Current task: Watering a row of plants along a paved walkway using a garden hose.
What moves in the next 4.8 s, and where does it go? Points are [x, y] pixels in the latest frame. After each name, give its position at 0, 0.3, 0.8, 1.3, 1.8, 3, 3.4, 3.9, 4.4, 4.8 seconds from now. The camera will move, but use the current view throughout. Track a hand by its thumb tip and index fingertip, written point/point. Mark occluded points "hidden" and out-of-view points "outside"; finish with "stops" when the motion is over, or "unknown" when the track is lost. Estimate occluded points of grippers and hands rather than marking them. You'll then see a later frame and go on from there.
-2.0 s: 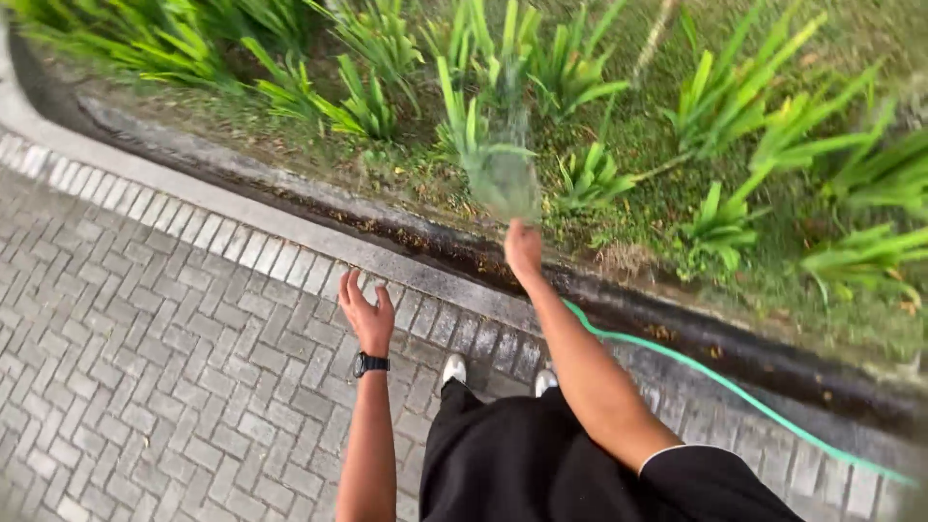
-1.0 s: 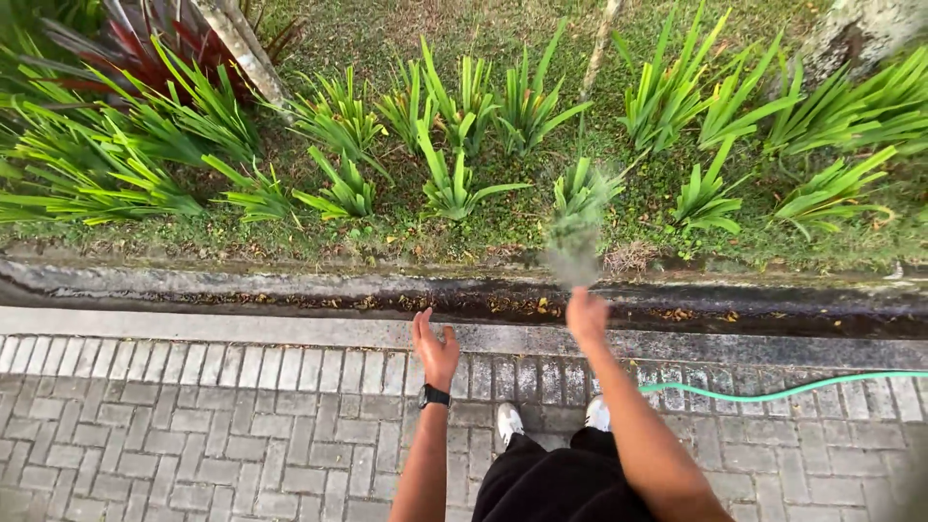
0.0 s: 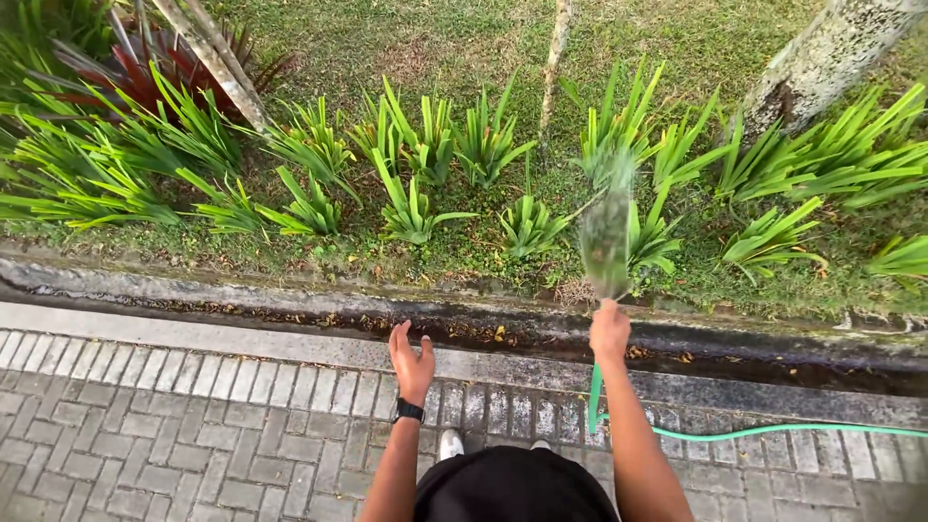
green garden hose: [696, 438] [710, 442] [702, 428] [692, 436] [689, 436] [597, 365] [630, 369] [585, 379] [538, 415] [296, 386]
left hand: [424, 338]/[407, 320] [432, 345]/[415, 326] [437, 353]/[428, 331] [439, 363]/[430, 338] [458, 305]/[458, 280] [328, 344]/[296, 324] [313, 374]/[278, 361] [312, 419]/[271, 405] [280, 445]/[235, 436] [209, 471]/[160, 468]
right hand: [604, 300]/[592, 323] [600, 308]/[594, 331] [585, 305]/[585, 331] [539, 374]/[542, 398] [507, 335]/[510, 357] [403, 239]/[409, 268] [489, 307]/[490, 330] [421, 302]/[434, 320] [354, 336]/[360, 361] [217, 275]/[226, 305]

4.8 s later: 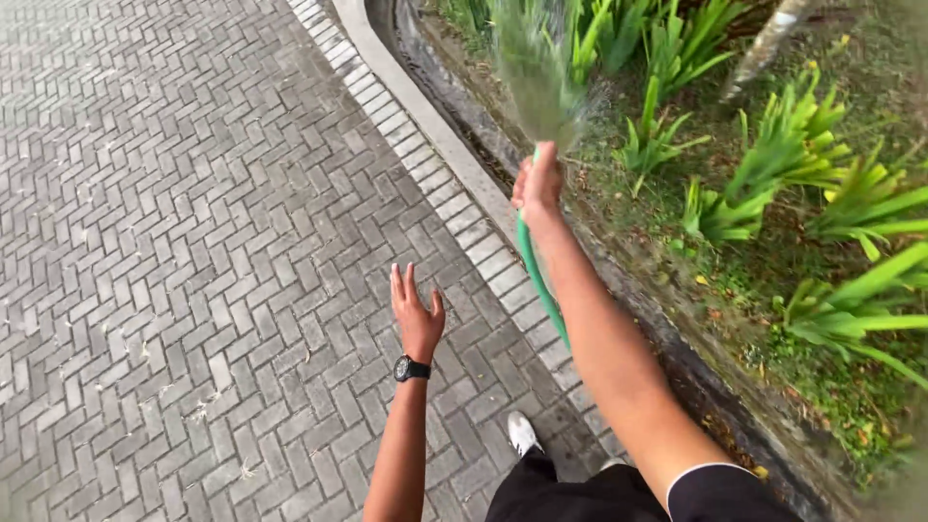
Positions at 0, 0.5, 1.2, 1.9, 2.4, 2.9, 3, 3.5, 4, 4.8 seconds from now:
green garden hose: [536, 278] [590, 338] [578, 323] [586, 314] [607, 432] [608, 378] [603, 365] [607, 373] [639, 349] [656, 384]
left hand: [433, 291]/[407, 263] [445, 259]/[423, 233] [449, 216]/[429, 187] [400, 170]/[388, 142] [439, 185]/[431, 159] [453, 193]/[448, 162] [457, 194]/[454, 163] [450, 195]/[449, 165] [455, 185]/[457, 155] [458, 184]/[465, 155]
right hand: [546, 140]/[532, 170] [613, 236]/[595, 258] [594, 251]/[581, 270] [491, 136]/[484, 166] [571, 287]/[556, 306] [583, 247]/[566, 265] [573, 249]/[558, 264] [574, 239]/[561, 248] [604, 220]/[581, 235] [588, 277]/[566, 288]

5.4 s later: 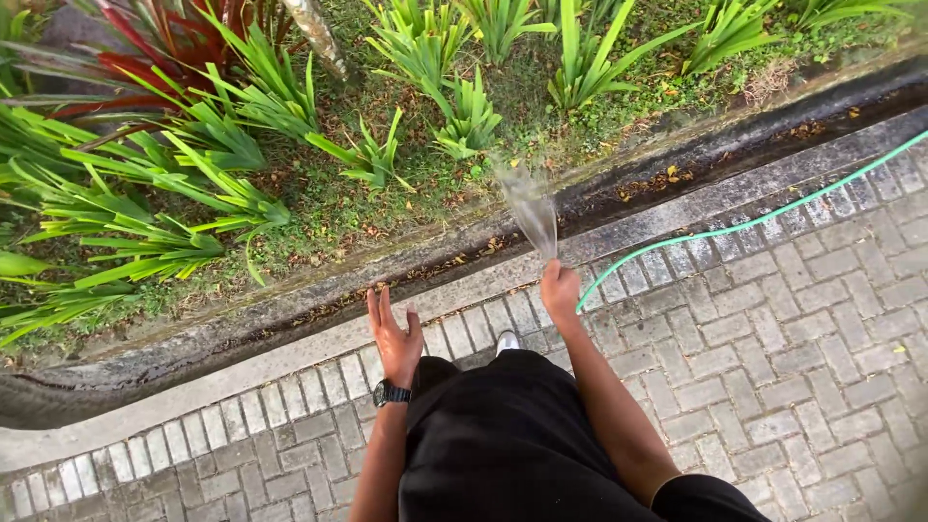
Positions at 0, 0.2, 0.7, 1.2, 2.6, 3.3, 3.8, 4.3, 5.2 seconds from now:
green garden hose: [718, 232] [734, 238] [696, 230] [764, 215] [774, 209] [818, 264] [732, 307] [870, 206] outside
left hand: [409, 311]/[383, 287] [402, 312]/[377, 284] [419, 300]/[398, 268] [408, 289]/[388, 257] [434, 313]/[405, 292] [480, 339]/[451, 318] [399, 393]/[366, 388] [511, 304]/[493, 279] [811, 233]/[823, 239]
right hand: [550, 259]/[549, 279] [598, 240]/[586, 258] [553, 298]/[545, 318] [602, 272]/[592, 294] [559, 281]/[565, 301] [629, 270]/[631, 288] [508, 339]/[522, 363] [710, 231]/[685, 251] [813, 239]/[778, 245]

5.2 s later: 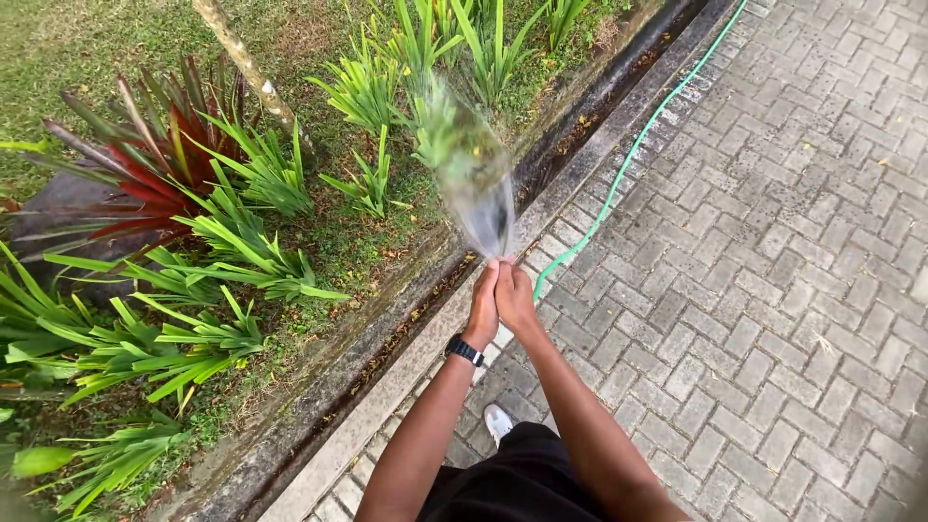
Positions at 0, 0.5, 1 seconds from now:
green garden hose: [626, 162] [661, 142] [569, 189]
left hand: [491, 262]/[512, 259] [520, 225]/[536, 225] [422, 267]/[437, 298]
right hand: [504, 262]/[495, 273] [526, 230]/[521, 233] [499, 288]/[499, 305]

